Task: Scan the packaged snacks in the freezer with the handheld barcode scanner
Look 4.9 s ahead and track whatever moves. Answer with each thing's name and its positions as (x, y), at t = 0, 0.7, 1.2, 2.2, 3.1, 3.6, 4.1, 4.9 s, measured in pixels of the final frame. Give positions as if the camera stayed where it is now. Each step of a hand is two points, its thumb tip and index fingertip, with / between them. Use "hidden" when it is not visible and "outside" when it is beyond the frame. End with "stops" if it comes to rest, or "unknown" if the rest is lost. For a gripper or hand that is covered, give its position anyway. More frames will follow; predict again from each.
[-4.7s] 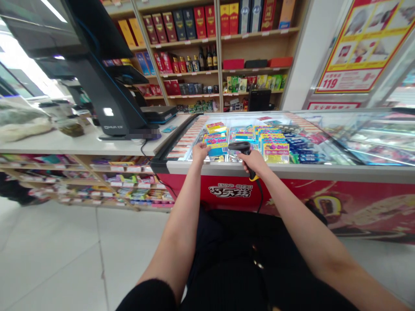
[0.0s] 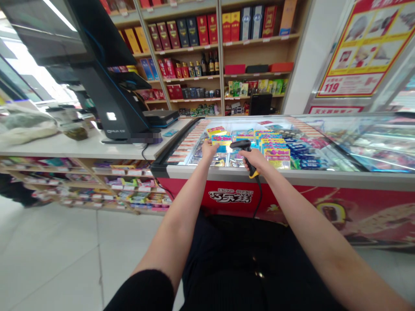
black and yellow barcode scanner: (246, 152) (250, 150) (262, 145) (275, 142) (237, 151) (236, 152) (240, 151) (246, 149)
blue and pink snack packet: (221, 143) (225, 141) hidden (248, 139) (239, 138) hidden hidden hidden
yellow and pink snack packet: hidden hidden hidden (212, 142) hidden hidden (217, 146) (222, 142)
right hand: (239, 153)/(242, 157) (243, 153)/(247, 155) (255, 146)/(259, 150) (267, 143)/(270, 146) (231, 152)/(234, 154) (230, 153)/(234, 156) unknown

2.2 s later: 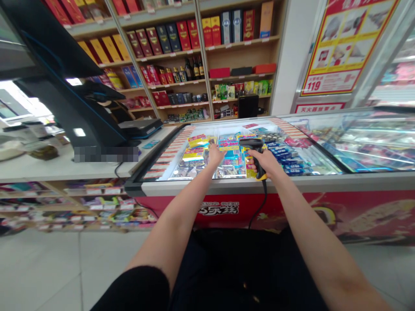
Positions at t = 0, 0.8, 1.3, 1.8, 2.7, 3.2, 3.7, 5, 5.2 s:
black and yellow barcode scanner: (255, 150) (217, 163) (217, 164) (220, 163) (225, 161) (249, 156) (259, 156) (222, 161) (220, 163)
blue and pink snack packet: (229, 149) (218, 148) hidden hidden hidden hidden hidden hidden hidden
yellow and pink snack packet: (194, 153) hidden hidden (198, 157) (203, 152) (222, 152) (230, 153) hidden hidden
right hand: (247, 152)/(250, 156) (211, 164)/(215, 166) (210, 165)/(214, 168) unknown

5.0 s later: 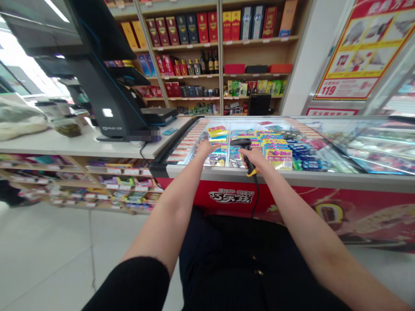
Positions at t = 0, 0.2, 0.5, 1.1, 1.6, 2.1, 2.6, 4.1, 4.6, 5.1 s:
black and yellow barcode scanner: (245, 149) (242, 151) (242, 152) (243, 152) (245, 152) (245, 152) (263, 149) (275, 148) (269, 144) (259, 148)
blue and pink snack packet: (219, 146) (219, 148) (216, 155) (218, 158) (219, 146) (219, 144) (239, 147) (247, 154) stops
left hand: (221, 148)/(209, 143) (223, 154)/(214, 144) (219, 160)/(215, 150) (216, 161)/(215, 152) (215, 147)/(210, 141) (216, 145)/(210, 139) (235, 147)/(228, 141) (224, 122)/(222, 124) unknown
right hand: (238, 151)/(242, 154) (235, 153)/(239, 155) (235, 154)/(240, 157) (237, 154)/(240, 156) (237, 153)/(242, 156) (239, 154)/(243, 157) (255, 150)/(259, 154) (265, 148)/(270, 154) (260, 146)/(264, 153) (251, 148)/(256, 157)

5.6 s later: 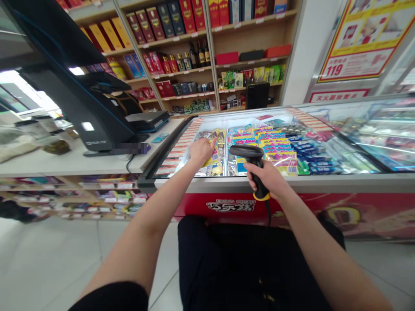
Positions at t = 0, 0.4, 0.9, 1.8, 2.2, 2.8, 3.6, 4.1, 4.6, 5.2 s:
black and yellow barcode scanner: (254, 163) (250, 165) (244, 170) (249, 166) (249, 166) (266, 161) (289, 162) (287, 162) (267, 165) (240, 170)
yellow and pink snack packet: (209, 154) (210, 163) (206, 165) (210, 157) (211, 157) (227, 159) (255, 164) (254, 166) (250, 169) hidden
left hand: (216, 140)/(209, 146) (212, 149)/(207, 146) (206, 171)/(199, 170) (209, 154)/(201, 155) (210, 155)/(201, 154) (222, 155)/(214, 155) (242, 168)/(237, 162) (243, 170)/(235, 159) (213, 159)/(205, 154) (204, 170)/(199, 168)
right hand: (243, 165)/(251, 172) (239, 168)/(247, 173) (233, 171)/(241, 175) (238, 169)/(248, 176) (241, 168)/(248, 178) (255, 164)/(264, 170) (278, 163)/(284, 169) (275, 163)/(279, 168) (256, 166)/(265, 171) (229, 174)/(237, 178)

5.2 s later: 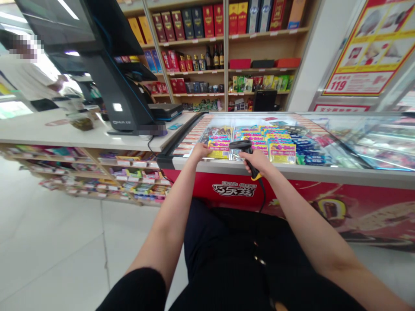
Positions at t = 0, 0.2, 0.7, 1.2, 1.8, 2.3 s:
black and yellow barcode scanner: (246, 152) (245, 152) (246, 152) (255, 149) (284, 147) (286, 148)
yellow and pink snack packet: (218, 149) (217, 147) (218, 144) (225, 143) (257, 151) (258, 148)
left hand: (214, 154)/(210, 151) (214, 149)/(208, 147) (217, 145)/(209, 145) (222, 144)/(215, 143) (247, 153)/(242, 150) (248, 148)/(243, 145)
right hand: (238, 155)/(244, 158) (236, 155)/(244, 157) (238, 155)/(245, 158) (247, 152)/(252, 157) (273, 148)/(277, 153) (276, 148)/(280, 153)

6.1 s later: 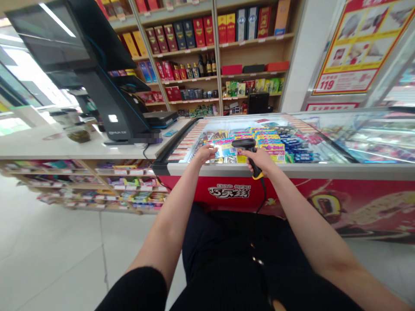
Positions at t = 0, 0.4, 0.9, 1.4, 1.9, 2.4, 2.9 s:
black and yellow barcode scanner: (249, 151) (271, 148) (276, 150) (276, 148) (269, 150) (250, 152) (242, 154)
blue and yellow snack packet: (225, 150) (245, 153) (247, 154) (246, 154) (243, 156) (243, 156) hidden
left hand: (221, 149)/(214, 149) (242, 151)/(233, 149) (240, 157)/(235, 153) (239, 159)/(235, 155) (216, 145)/(212, 142) (215, 153)/(210, 147) unknown
right hand: (241, 153)/(247, 157) (262, 149)/(266, 154) (267, 150)/(269, 155) (266, 149)/(270, 154) (261, 151)/(265, 155) (242, 154)/(248, 158) (233, 156)/(239, 160)

